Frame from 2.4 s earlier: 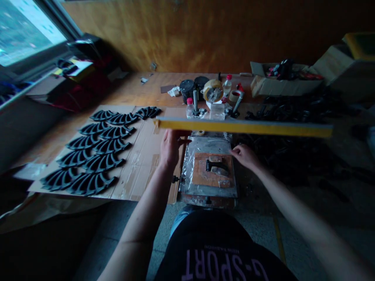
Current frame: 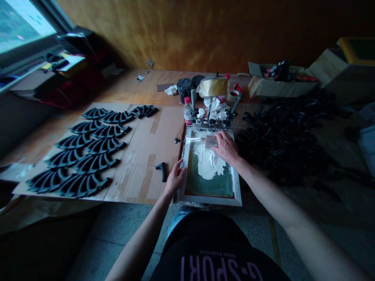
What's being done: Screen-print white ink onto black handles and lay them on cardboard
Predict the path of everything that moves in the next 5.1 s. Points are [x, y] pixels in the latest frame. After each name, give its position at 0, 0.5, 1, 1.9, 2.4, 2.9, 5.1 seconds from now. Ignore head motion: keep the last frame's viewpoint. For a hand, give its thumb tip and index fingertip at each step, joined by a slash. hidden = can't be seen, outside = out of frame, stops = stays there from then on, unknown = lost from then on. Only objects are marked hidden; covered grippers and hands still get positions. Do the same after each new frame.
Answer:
screen-printing frame with yellow edge: [210, 166] [210, 166] [216, 165] [229, 122] [229, 122] [215, 167] [225, 122]
small ink-covered squeegee: [213, 142] [212, 163] [215, 109] stops
black plastic handle: hidden hidden hidden [258, 156] [219, 167] hidden [148, 186]
left hand: [186, 168]/[182, 161] [186, 168]/[185, 164] [174, 155]/[181, 155] unknown
right hand: [214, 146]/[215, 138] [216, 170]/[212, 171] [229, 132]/[229, 125] [263, 155]/[259, 153] [216, 166]/[211, 160] [236, 151]/[233, 152] [254, 156]/[249, 152]

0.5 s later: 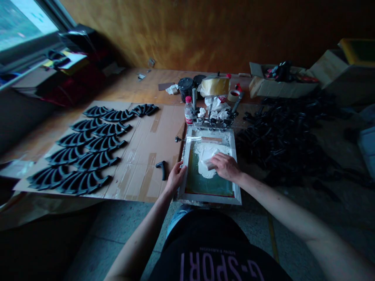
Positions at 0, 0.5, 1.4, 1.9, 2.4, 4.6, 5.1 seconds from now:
screen-printing frame with yellow edge: [210, 165] [216, 164] [231, 120] [231, 120] [216, 166] [227, 121] [227, 121]
small ink-covered squeegee: [212, 162] [216, 109] stops
black plastic handle: hidden hidden [259, 155] [220, 165] hidden [149, 183] [155, 181]
black plastic handle: hidden hidden hidden hidden hidden [253, 156] [214, 169]
left hand: [187, 167]/[185, 163] [175, 153]/[182, 153] unknown
right hand: [217, 169]/[212, 170] [230, 131]/[229, 125] [263, 155]/[259, 152] [216, 165]/[212, 159] [236, 150]/[233, 151] [255, 156]/[250, 152] [215, 169]/[214, 167]

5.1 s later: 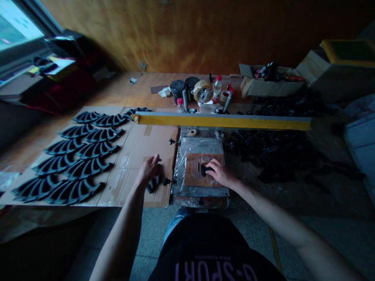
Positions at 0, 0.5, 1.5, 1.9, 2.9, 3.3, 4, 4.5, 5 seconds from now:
screen-printing frame with yellow edge: [217, 119] [209, 163] [205, 166] [222, 124] [229, 120] [224, 117] [207, 165] [207, 165] [220, 139]
small ink-covered squeegee: [206, 109] [206, 109] [206, 155] [207, 110] [207, 110] [206, 129] [204, 160] [205, 172] [207, 115]
black plastic handle: [208, 169] hidden hidden [208, 166] [137, 188] stops
black plastic handle: hidden hidden hidden hidden [234, 156] [204, 167] hidden hidden [204, 167]
left hand: [158, 156]/[161, 162] [165, 155]/[175, 155] [180, 168]/[177, 163] [156, 126]/[171, 127] [148, 183]/[147, 193] [152, 126]/[169, 124] [180, 171]/[179, 166] [180, 171]/[179, 167] [155, 131]/[170, 132]

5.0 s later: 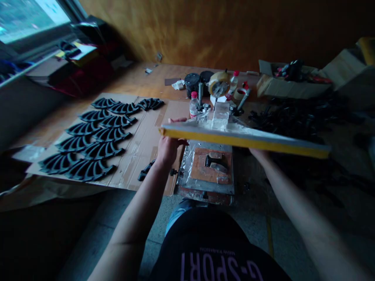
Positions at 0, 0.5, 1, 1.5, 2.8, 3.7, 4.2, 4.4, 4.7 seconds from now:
screen-printing frame with yellow edge: [231, 137] [232, 117] stops
black plastic handle: [165, 162] [165, 162] [164, 161] [164, 153] [154, 113] hidden hidden hidden hidden
black plastic handle: [159, 165] [159, 165] [159, 165] [156, 153] [148, 113] hidden hidden hidden hidden
black plastic handle: [149, 167] [149, 167] [149, 167] [143, 153] [140, 110] hidden hidden hidden hidden
black plastic handle: [143, 175] [143, 175] [143, 175] [138, 155] [134, 111] hidden hidden hidden hidden
black plastic handle: [216, 162] [197, 167] [138, 182] [132, 158] [127, 111] hidden hidden hidden hidden
black plastic handle: hidden hidden hidden hidden hidden hidden hidden [282, 151] [248, 151]
left hand: [172, 120]/[185, 123] [196, 168]/[204, 172] [144, 178]/[149, 185] [141, 160]/[141, 166] [151, 121]/[147, 116] [159, 162]/[156, 157] [167, 176]/[167, 178] [161, 172]/[159, 170] [167, 154]/[167, 152]
right hand: [242, 136]/[242, 138] [203, 168]/[205, 168] [160, 170]/[164, 167] [161, 166]/[161, 159] [164, 176]/[160, 162] [254, 154]/[249, 149] [251, 165]/[247, 158] [258, 158]/[255, 156] [237, 160]/[239, 156]

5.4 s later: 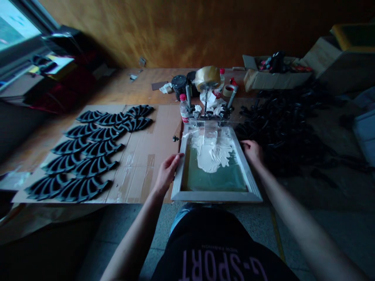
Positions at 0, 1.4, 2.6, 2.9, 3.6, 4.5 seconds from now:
screen-printing frame with yellow edge: [213, 161] [223, 134] [222, 113] [213, 161] [209, 160] [226, 116]
small ink-covered squeegee: [210, 131] [210, 131] [210, 131] [210, 131] [213, 159] [212, 105]
left hand: [180, 157]/[183, 154] [163, 126]/[176, 127] [168, 118]/[177, 125] [177, 154]/[183, 151] [187, 164]/[184, 159] [166, 124]/[177, 123]
right hand: [240, 142]/[235, 142] [234, 137]/[234, 140] [211, 164]/[205, 163] unknown

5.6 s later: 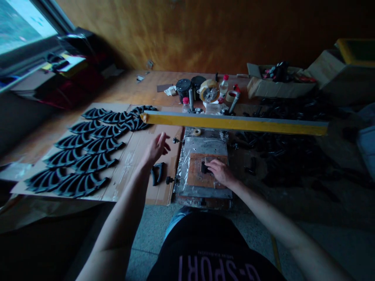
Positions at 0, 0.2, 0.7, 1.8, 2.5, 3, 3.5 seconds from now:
screen-printing frame with yellow edge: [226, 122] [227, 125] [208, 167] [223, 144] [225, 122] [225, 122] [214, 163]
small ink-covered squeegee: [213, 109] [213, 109] [209, 146] [212, 109] stops
black plastic handle: [209, 168] [209, 166] hidden [210, 166] [150, 169] [144, 179] [144, 179]
left hand: [167, 133]/[169, 140] [166, 119]/[178, 132] [185, 166]/[181, 159] [164, 131]/[178, 131] [159, 169]/[161, 176] unknown
right hand: [210, 168]/[205, 167] [210, 167]/[206, 166] [210, 151]/[209, 145] [237, 138]/[236, 139] [244, 164]/[236, 162] [210, 168]/[208, 165] [235, 149]/[232, 150]

